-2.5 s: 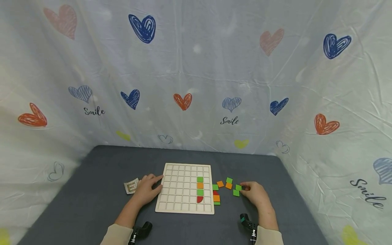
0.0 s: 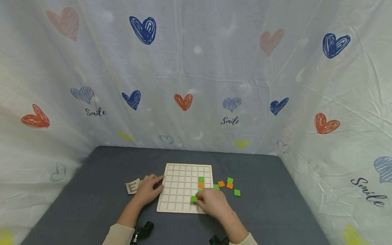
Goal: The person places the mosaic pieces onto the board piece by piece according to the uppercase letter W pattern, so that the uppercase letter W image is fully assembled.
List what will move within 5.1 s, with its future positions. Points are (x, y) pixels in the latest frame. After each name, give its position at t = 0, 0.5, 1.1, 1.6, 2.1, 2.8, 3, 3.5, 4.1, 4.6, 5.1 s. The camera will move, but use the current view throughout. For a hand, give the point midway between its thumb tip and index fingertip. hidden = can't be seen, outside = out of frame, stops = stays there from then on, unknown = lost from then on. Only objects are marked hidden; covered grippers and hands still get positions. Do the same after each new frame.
orange square tile: (221, 184) (221, 184) (221, 184) (221, 184) (220, 183) (222, 186) (222, 186) (224, 177) (205, 180) (188, 195) (186, 203)
right hand: (195, 202) (195, 203) (195, 198) (208, 188) (219, 185) (224, 187) (224, 187) (226, 179) (207, 182) (190, 197) (187, 203)

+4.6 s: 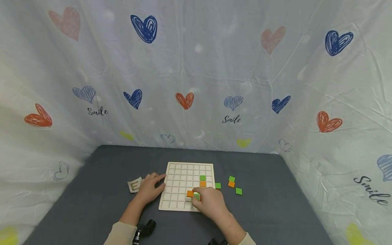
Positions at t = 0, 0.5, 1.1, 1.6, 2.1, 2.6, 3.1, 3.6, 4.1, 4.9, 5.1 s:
green square tile: (218, 186) (218, 186) (218, 186) (218, 186) (218, 186) (221, 184) (222, 181) (205, 174) (195, 179) (187, 191) (188, 191)
right hand: (192, 195) (189, 202) (187, 199) (189, 195) (214, 185) (220, 186) (220, 183) (205, 176) (194, 181) (186, 195) (187, 194)

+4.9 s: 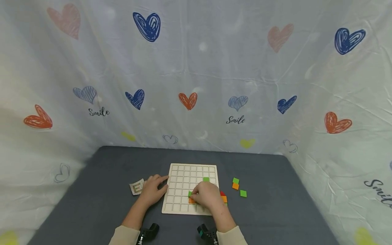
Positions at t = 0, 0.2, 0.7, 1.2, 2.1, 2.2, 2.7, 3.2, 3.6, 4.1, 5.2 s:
orange square tile: (235, 186) (235, 186) (235, 186) (235, 187) (234, 187) (234, 186) (232, 177) (220, 175) (205, 178) (192, 191) (193, 186)
right hand: (190, 197) (191, 197) (194, 190) (218, 181) (236, 190) (235, 190) (233, 181) (221, 178) (206, 181) (192, 194) (196, 184)

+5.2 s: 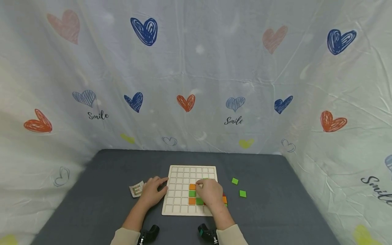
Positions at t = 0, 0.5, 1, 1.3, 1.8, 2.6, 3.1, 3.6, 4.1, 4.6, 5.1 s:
green square tile: (235, 181) (235, 181) (235, 182) (236, 182) (230, 175) (194, 181) (184, 191) (181, 205) (183, 204) (184, 201) (185, 201)
right hand: (195, 185) (217, 178) (234, 183) (236, 183) (230, 176) (193, 183) (183, 194) (180, 207) (183, 208) (183, 203) (186, 198)

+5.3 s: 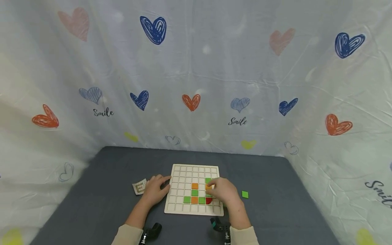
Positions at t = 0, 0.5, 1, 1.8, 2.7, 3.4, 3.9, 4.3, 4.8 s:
orange square tile: (226, 199) (225, 196) (226, 192) (228, 188) (233, 187) stops
red quarter-circle tile: (225, 195) (225, 195) (225, 195) (227, 192) (226, 188) (218, 174) (196, 180) (178, 194) (179, 200)
right hand: (205, 190) (227, 197) (227, 192) (225, 192) (225, 190) (217, 178) (195, 184) (177, 197) (178, 203)

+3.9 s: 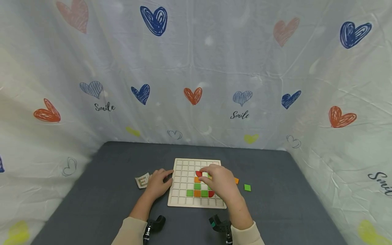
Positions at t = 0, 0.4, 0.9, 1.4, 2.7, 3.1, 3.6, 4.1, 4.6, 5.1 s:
red quarter-circle tile: (199, 174) (180, 188) (182, 193) stops
green square tile: (247, 188) (247, 188) (247, 188) (247, 188) (247, 188) (247, 188) (249, 186) (245, 174) (230, 167) (207, 166)
right hand: (198, 177) (180, 190) (181, 196) (181, 196) (223, 177) (241, 186) (249, 189) (245, 175) (229, 168) (206, 168)

